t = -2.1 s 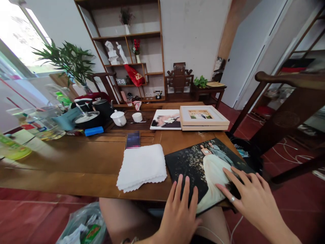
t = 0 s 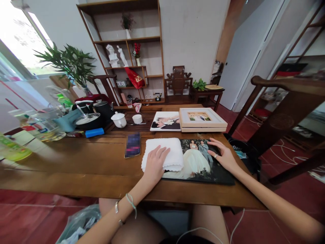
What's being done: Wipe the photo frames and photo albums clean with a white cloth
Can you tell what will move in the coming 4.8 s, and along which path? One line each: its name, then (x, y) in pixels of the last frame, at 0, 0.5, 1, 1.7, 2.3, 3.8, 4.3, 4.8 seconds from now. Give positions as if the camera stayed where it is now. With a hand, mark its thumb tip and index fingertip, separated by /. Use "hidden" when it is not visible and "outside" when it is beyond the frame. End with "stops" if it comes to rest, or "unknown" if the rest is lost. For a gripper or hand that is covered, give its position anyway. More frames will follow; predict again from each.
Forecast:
white cloth with scalloped edges: (163, 155) (163, 153) (163, 153) (165, 140) (168, 173) (172, 140) (182, 177) (176, 140)
left hand: (157, 167)/(169, 150) (158, 165)/(168, 148) (156, 166)/(169, 148) (165, 148)/(173, 136) (164, 193)/(179, 165) (175, 150)/(181, 136) (183, 199)/(196, 171) (179, 150)/(186, 136)

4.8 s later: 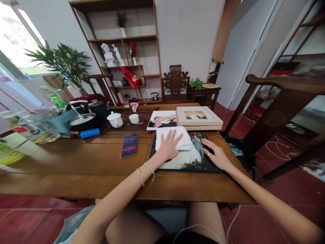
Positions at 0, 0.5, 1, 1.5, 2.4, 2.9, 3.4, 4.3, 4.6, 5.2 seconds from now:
white cloth with scalloped edges: (173, 139) (182, 180) (175, 139) (188, 174) (187, 154) (187, 138) (192, 169) (195, 136) (195, 136) (173, 147)
left hand: (176, 149)/(182, 134) (185, 203)/(198, 173) (180, 148)/(184, 133) (192, 193)/(201, 166) (190, 169)/(198, 150) (194, 147)/(195, 135) (198, 187)/(204, 163) (202, 138)/(204, 136) (200, 138)/(202, 137) (174, 159)/(186, 143)

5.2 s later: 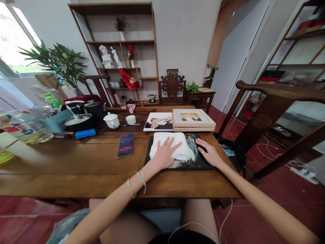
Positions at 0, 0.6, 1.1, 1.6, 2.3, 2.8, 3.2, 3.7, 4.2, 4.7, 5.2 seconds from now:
white cloth with scalloped edges: (169, 146) (160, 138) (159, 161) (159, 140) (156, 162) (158, 148) (158, 137) (157, 168) (162, 138) (170, 171) (172, 140)
left hand: (170, 158)/(181, 143) (163, 145)/(169, 134) (154, 178)/(172, 157) (161, 147)/(168, 136) (152, 179)/(169, 158) (156, 159)/(169, 145) (158, 144)/(165, 134) (153, 185)/(170, 163) (164, 147)/(171, 135) (173, 189)/(183, 164) (176, 150)/(181, 137)

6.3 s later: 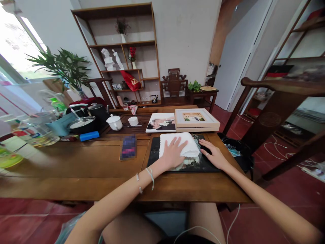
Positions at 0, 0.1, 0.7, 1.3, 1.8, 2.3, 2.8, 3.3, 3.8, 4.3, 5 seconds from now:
white cloth with scalloped edges: (178, 146) (179, 142) (188, 169) (184, 149) (194, 169) (190, 141) (189, 139) (170, 157) (168, 142) (167, 162) (161, 137)
left hand: (182, 156)/(187, 141) (184, 153)/(187, 139) (193, 189)/(202, 165) (191, 161)/(193, 144) (205, 185)/(204, 161) (198, 145)/(201, 138) (196, 143)/(198, 140) (172, 173)/(181, 155) (173, 151)/(177, 139) (166, 179)/(181, 160) (164, 143)/(170, 133)

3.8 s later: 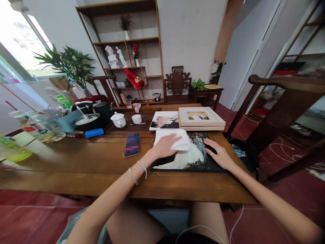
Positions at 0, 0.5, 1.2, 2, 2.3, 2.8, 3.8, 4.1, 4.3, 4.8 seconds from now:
white cloth with scalloped edges: (172, 140) (171, 161) (165, 135) (165, 155) (166, 139) (164, 150) (173, 151) (182, 168) (182, 147) (185, 152)
left hand: (176, 150)/(181, 138) (170, 178)/(185, 159) (168, 141)/(173, 132) (165, 167)/(176, 152) (170, 148)/(175, 135) (160, 163)/(175, 148) (174, 166)/(185, 148) (183, 186)/(195, 163) (184, 159)/(192, 143) (189, 167)/(195, 148)

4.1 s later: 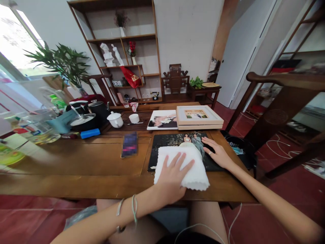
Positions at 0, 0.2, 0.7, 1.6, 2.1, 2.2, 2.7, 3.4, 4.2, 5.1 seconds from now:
white cloth with scalloped edges: (180, 167) (180, 146) (183, 152) (185, 142) (197, 171) (193, 165) (185, 148) (187, 146) (191, 139) (186, 139)
left hand: (181, 186)/(194, 162) (182, 158)/(190, 142) (187, 167)/(194, 147) (189, 154)/(196, 139) (206, 182)/(205, 159) (203, 176)/(202, 155) (192, 159)/(192, 142) (193, 157)/(198, 143) (196, 146)/(199, 138) (189, 149)/(199, 137)

